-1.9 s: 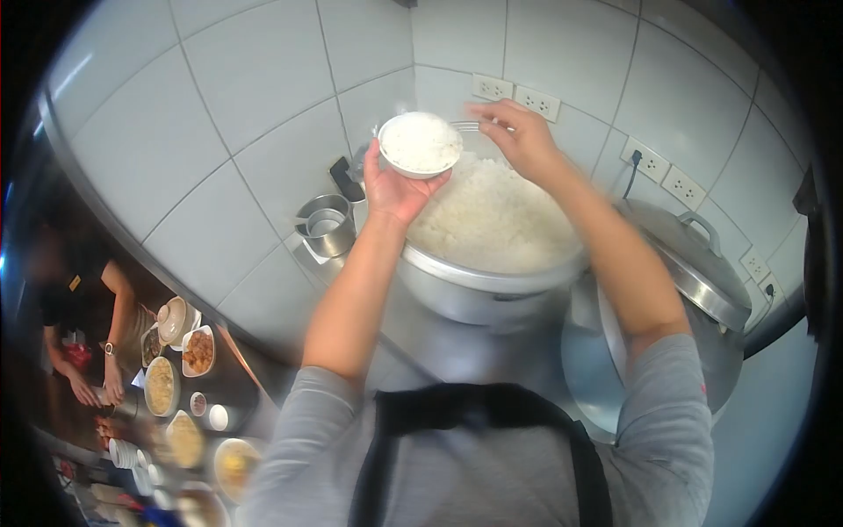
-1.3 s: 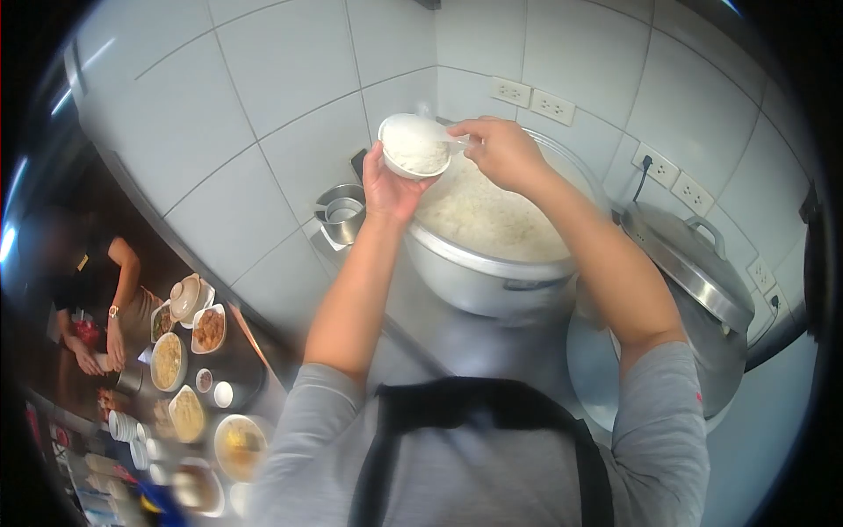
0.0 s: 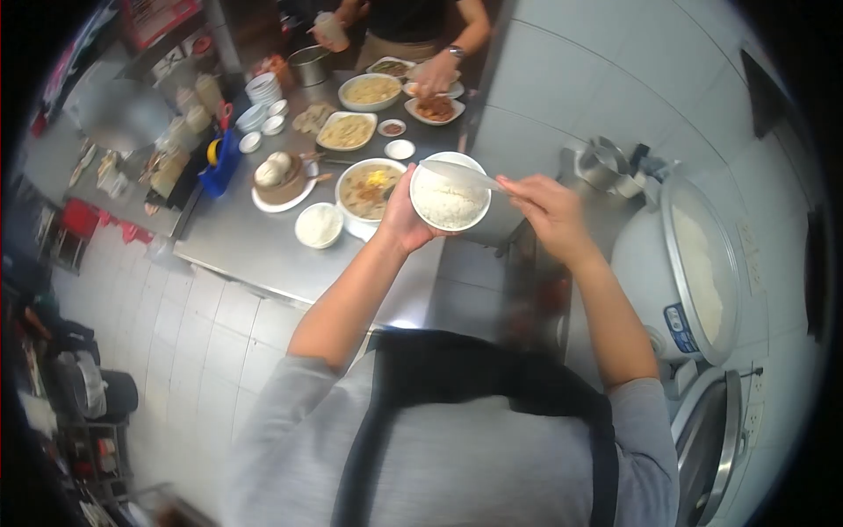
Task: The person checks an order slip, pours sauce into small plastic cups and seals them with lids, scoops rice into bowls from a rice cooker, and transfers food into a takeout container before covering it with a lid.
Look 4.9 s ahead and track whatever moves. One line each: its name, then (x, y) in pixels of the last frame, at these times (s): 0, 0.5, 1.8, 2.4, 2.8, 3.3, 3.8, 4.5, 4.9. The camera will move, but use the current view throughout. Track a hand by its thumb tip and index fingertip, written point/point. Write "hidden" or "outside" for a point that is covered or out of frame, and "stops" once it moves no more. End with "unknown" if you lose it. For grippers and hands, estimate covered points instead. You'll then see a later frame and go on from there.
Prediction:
white bowl of rice: (450, 192) (351, 260) stops
translucent rice paddle: (474, 179) (427, 237) (607, 151) (601, 155) (601, 155) (601, 155) hidden hidden hidden
metal rice cooker lid: (718, 448) (718, 448) (718, 448) (718, 448) (726, 442) (754, 316) (705, 264) (704, 249) (709, 263)
left hand: (411, 164)/(455, 170) (313, 236)/(346, 240) (389, 294)/(389, 292) (441, 301)/(444, 277) (435, 307)/(439, 281) (437, 304)/(441, 282) (436, 299)/(439, 277) (421, 310)/(425, 296) (260, 247)/(260, 244)
right hand: (516, 203)/(502, 181) (393, 265)/(387, 256) (623, 147)/(623, 145) (753, 264)/(754, 257) (751, 451)/(757, 445) (789, 315)/(794, 308) (734, 247)/(740, 241) (698, 197)/(703, 181) (404, 271)/(400, 267)

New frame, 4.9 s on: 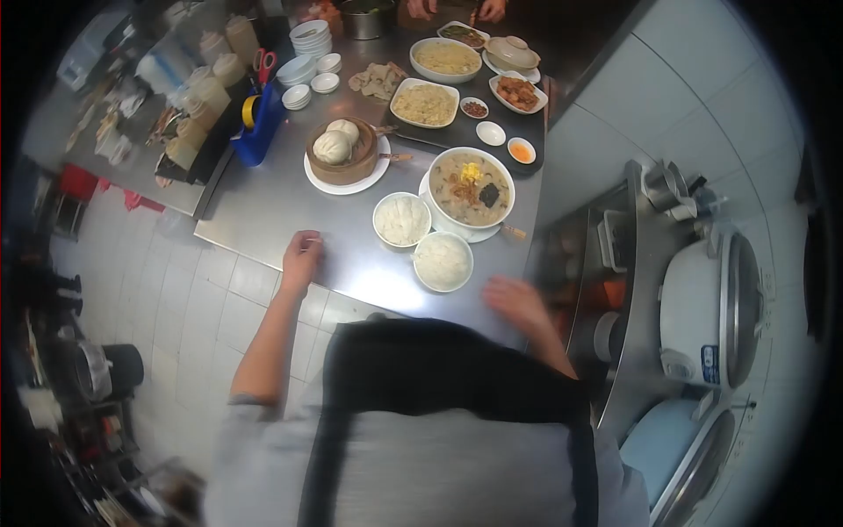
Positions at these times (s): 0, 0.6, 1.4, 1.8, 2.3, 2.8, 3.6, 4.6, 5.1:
white dish of brown fried meat: (518, 94) (518, 94) (521, 93) (521, 93) (526, 93) (543, 104) (537, 259) (522, 92) (522, 92)
left hand: (323, 242)/(322, 236) (360, 256)/(355, 232) (365, 251)/(362, 227) (365, 251)/(361, 227) (365, 252)/(360, 227) (362, 254)/(356, 229) (412, 280)/(392, 231) (349, 238)/(325, 204) (399, 238)/(413, 182)
right hand: (500, 285)/(492, 278) (533, 245)/(534, 241) (524, 110)/(520, 106) (565, 90)/(579, 90) (528, 110)/(519, 110) (551, 126)/(544, 124) (560, 287)/(553, 277) (546, 104)/(544, 104) (459, 294)/(477, 235)

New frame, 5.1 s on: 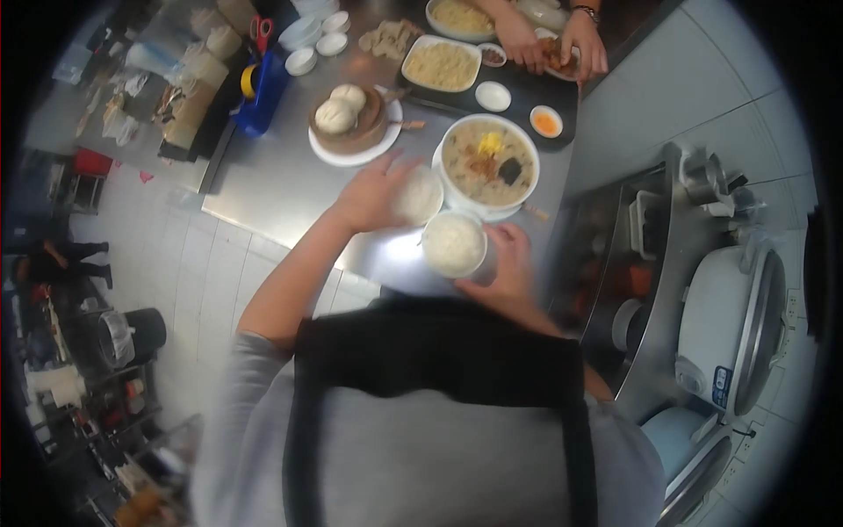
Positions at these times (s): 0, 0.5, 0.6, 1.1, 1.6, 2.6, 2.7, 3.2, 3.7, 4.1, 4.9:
white bowl of rice: (454, 245) (451, 243) (451, 242) (462, 258) (571, 99) (530, 89) stops
left hand: (404, 220)/(420, 158) (412, 264)/(423, 237) (415, 270)/(427, 239) (405, 298)/(413, 264) (340, 292)/(332, 286) (288, 386)/(281, 376) (275, 377)/(269, 367) (193, 324)/(186, 314) (168, 307)/(168, 304) (114, 285)/(114, 286) (63, 134)/(65, 125)
right hand: (465, 286)/(489, 224) (434, 279)/(471, 223) (434, 276)/(469, 220) (445, 290)/(478, 228) (552, 116)/(597, 78) (285, 306)/(281, 296) (260, 285)/(264, 276) (169, 296)/(166, 291) (46, 200)/(44, 201) unknown

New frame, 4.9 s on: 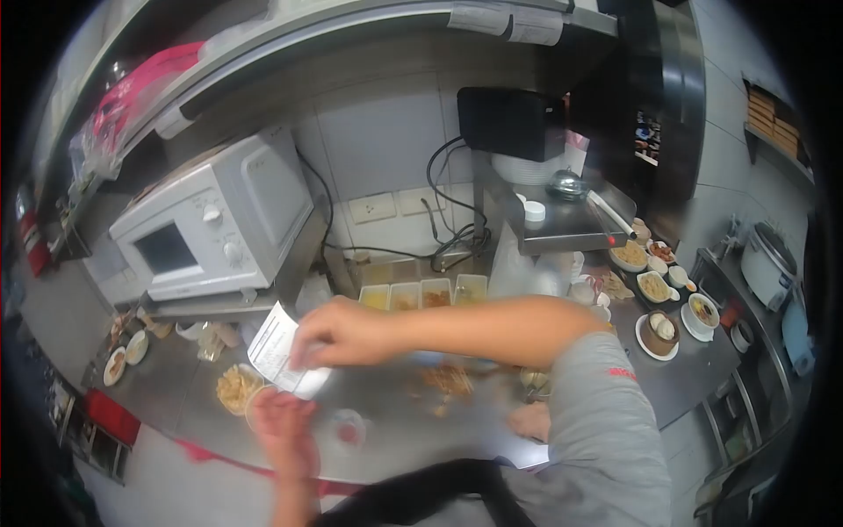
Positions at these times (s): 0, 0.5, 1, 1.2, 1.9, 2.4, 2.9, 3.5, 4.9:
paper order slip: (283, 350) (307, 390) (327, 411) (312, 433) (244, 406) (293, 349) stops
paper order slip: (479, 18) (480, 17) (336, 412) (316, 437) (247, 405) (295, 348) stops
white square dish: (241, 389) (241, 389) (241, 389) (241, 389) (241, 389) (241, 389) (241, 389) (226, 392) (193, 389)
pale fried food pieces: (238, 389) (238, 389) (238, 389) (238, 389) (238, 389) (238, 389) (238, 389) (224, 392) (193, 387)
left hand: (291, 410)/(271, 386) (299, 414)/(281, 380) (322, 422)/(318, 411) (311, 443)/(306, 437) (233, 405)/(230, 400) (282, 348)/(276, 340) (213, 410)/(206, 407) (228, 407)/(228, 402) outside
right hand: (313, 366)/(304, 367) (468, 25)/(474, 23) (346, 437)/(348, 407) (400, 435)/(402, 411) (418, 438)/(417, 429) (431, 435)/(430, 427) (425, 424)/(425, 416) (407, 417)/(407, 413) (404, 426)/(402, 423)

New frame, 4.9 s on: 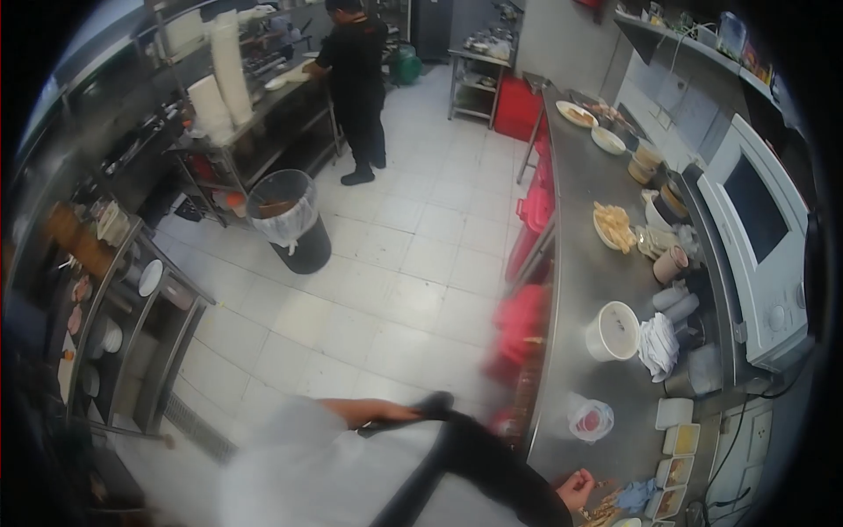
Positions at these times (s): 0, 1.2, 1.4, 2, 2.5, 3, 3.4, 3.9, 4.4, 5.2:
white square dish: (613, 227) (613, 227) (613, 227) (613, 227) (613, 227) (613, 227) (613, 227) (613, 227) (613, 227) (635, 214)
pale fried food pieces: (614, 225) (614, 225) (614, 225) (614, 225) (614, 225) (614, 225) (614, 225) (614, 225) (614, 225) (634, 215)
white paper takeout tub: hidden hidden hidden (179, 88) (192, 87) (173, 68) (226, 130) (354, 180) (526, 162) (609, 186)
left hand: (419, 427)/(422, 420) (234, 348)/(240, 347) (217, 305)/(223, 304) (199, 287)/(202, 285) (177, 247)/(179, 242) (185, 223)/(188, 218) (215, 154)/(229, 156) (340, 180)/(355, 186) (514, 158)/(511, 153) (607, 191)/(592, 179)
right hand: (580, 474)/(583, 472) (414, 411)/(419, 409) (379, 276)/(388, 280) (185, 92)/(186, 91) (192, 89)/(188, 93) (180, 77)/(174, 76) (227, 142)/(221, 138) (334, 201)/(338, 181) (575, 234)/(576, 238) (630, 226)/(636, 231)

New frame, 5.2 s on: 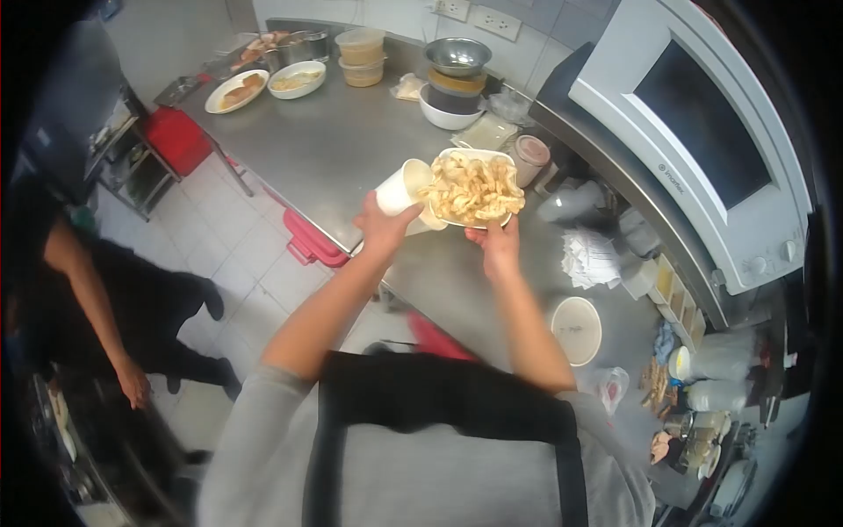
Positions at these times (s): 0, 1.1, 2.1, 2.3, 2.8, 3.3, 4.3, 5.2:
white square dish: (474, 187) (518, 176) (525, 158) (547, 167) (559, 189) (572, 290) (547, 408) outside
pale fried food pieces: (473, 188) (509, 191) (489, 192) (496, 193) (490, 208) (488, 207) (477, 210) (641, 421)
white paper takeout tub: (407, 188) (488, 208) (484, 199) (489, 201) (483, 210) (482, 207) (474, 214) (637, 428)
left hand: (421, 208)/(370, 196) (474, 192)/(454, 196) (461, 185)/(462, 159) (480, 179)/(485, 155) (485, 194)/(493, 173) (498, 197)/(511, 194) (449, 184)/(450, 172) (645, 424)/(653, 409)
right hand: (488, 217)/(493, 207) (541, 214)/(551, 203) (545, 193)/(558, 179) (556, 204)/(567, 191) (561, 226)/(574, 216) (557, 335)/(574, 324) (526, 443)/(539, 431) outside

